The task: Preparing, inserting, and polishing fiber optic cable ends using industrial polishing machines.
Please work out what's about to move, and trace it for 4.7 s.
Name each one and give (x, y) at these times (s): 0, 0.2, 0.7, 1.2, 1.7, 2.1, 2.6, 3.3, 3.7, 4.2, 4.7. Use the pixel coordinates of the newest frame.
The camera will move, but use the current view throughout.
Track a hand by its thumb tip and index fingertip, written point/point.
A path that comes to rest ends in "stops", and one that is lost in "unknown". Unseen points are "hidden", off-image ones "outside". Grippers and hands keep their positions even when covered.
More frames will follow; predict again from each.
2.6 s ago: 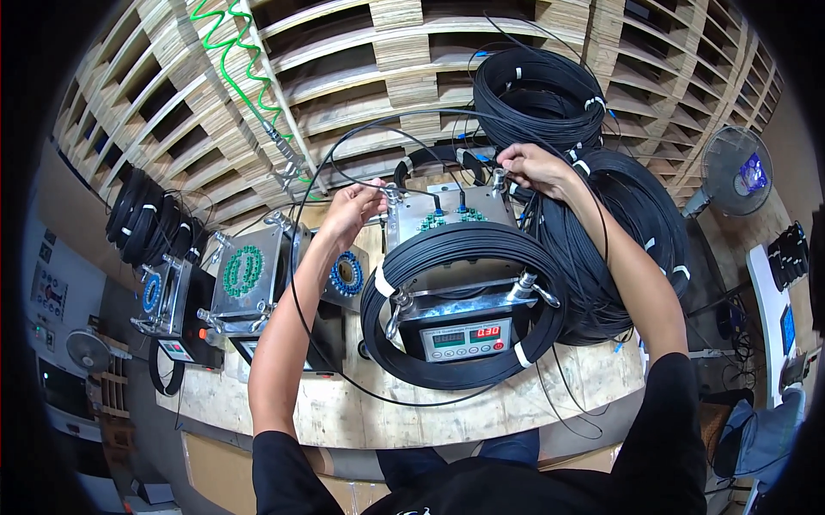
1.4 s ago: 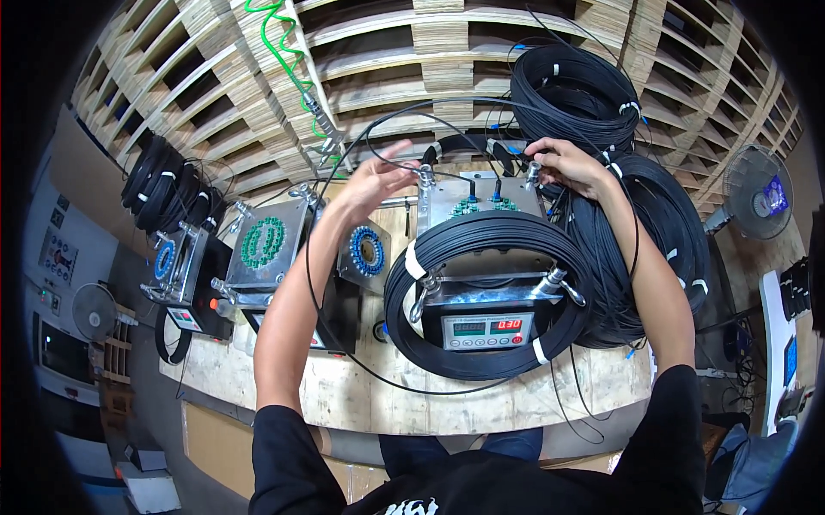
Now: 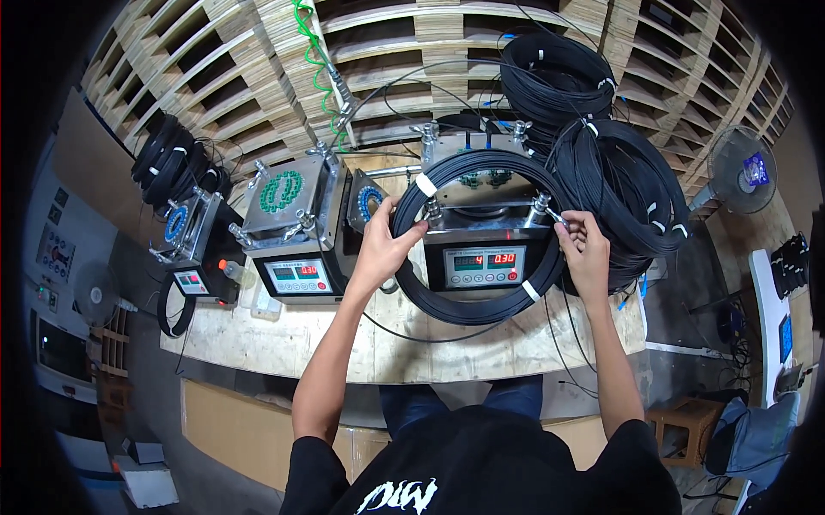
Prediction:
left hand: (426, 228)/(413, 214) (420, 222)/(404, 201) (421, 229)/(403, 196) (411, 193)/(411, 178) (416, 225)/(409, 225) (415, 222)/(407, 226) (415, 223)/(408, 242) (413, 224)/(399, 237) (411, 226)/(395, 237) (410, 221)/(403, 241) (408, 231)/(398, 236)

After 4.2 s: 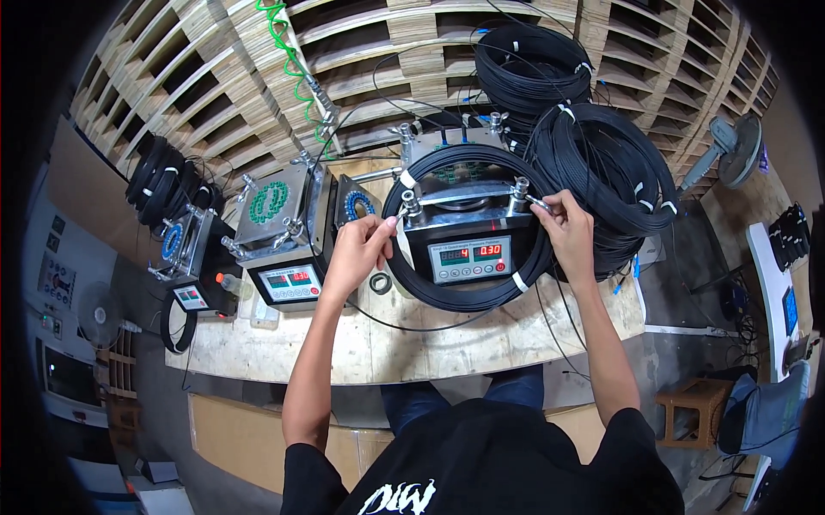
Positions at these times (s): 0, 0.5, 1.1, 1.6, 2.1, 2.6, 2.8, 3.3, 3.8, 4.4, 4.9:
left hand: (393, 221)/(388, 241) (393, 232)/(384, 237) (399, 251)/(380, 229) (398, 251)/(380, 230) (397, 250)/(378, 229) (398, 249)/(378, 229) (396, 251)/(377, 230) (370, 236)/(368, 227) (360, 281)/(354, 264) (367, 229)/(368, 214) (335, 241)/(330, 227)
right hand: (536, 206)/(546, 211) (540, 221)/(545, 216) (486, 311)/(498, 304) (483, 312)/(494, 302) (481, 309)/(492, 300) (522, 288)/(524, 281) (564, 225)/(562, 220) (562, 196)/(554, 183) (577, 219)/(585, 201) (554, 179)/(554, 163) (571, 182)/(579, 158)

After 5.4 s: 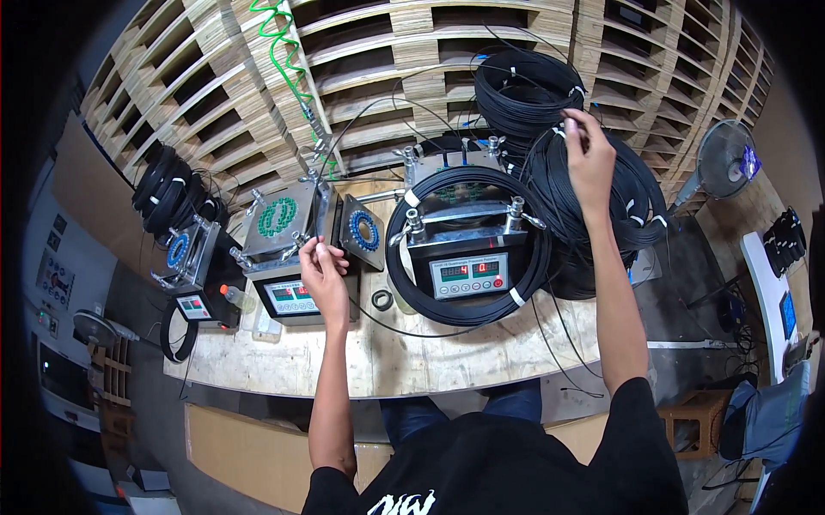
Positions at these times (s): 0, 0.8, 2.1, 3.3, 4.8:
left hand: (322, 246)/(323, 236) (323, 250)/(304, 233) (394, 162)/(410, 173) (389, 167)/(400, 173) (395, 168)/(404, 176)
right hand: (569, 123)/(567, 112) (601, 147)/(601, 126) (519, 139)/(502, 148) (513, 141)/(494, 145) (512, 141)/(496, 144)

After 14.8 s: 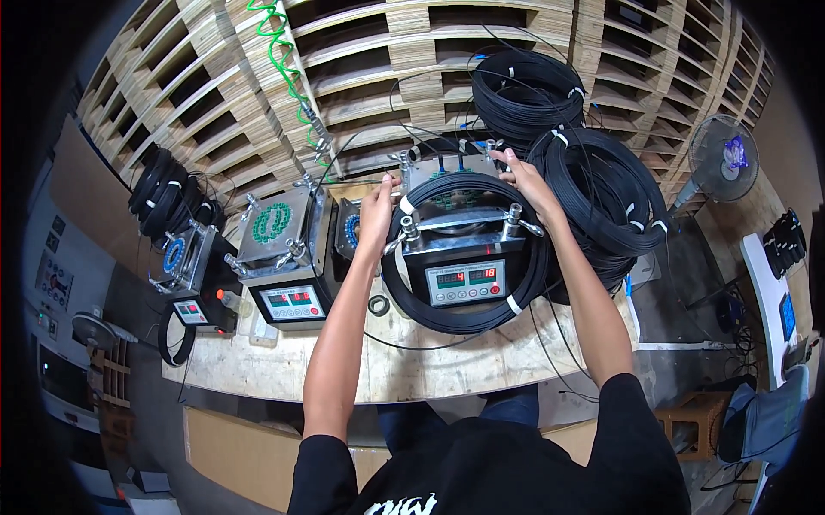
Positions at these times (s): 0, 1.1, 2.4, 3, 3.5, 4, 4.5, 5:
left hand: (388, 175)/(402, 183) (392, 174)/(405, 177) (378, 161)/(383, 166) (396, 151)/(398, 159) (391, 145)/(401, 150) (377, 175)/(378, 176) (393, 241)/(388, 246) (382, 262)/(377, 249)
right hand: (507, 149)/(491, 156) (513, 147)/(496, 150) (497, 151)/(490, 139) (496, 142)/(487, 140) (494, 136)/(490, 143) (506, 131)/(503, 117) (531, 231)/(538, 230) (545, 231)/(540, 233)

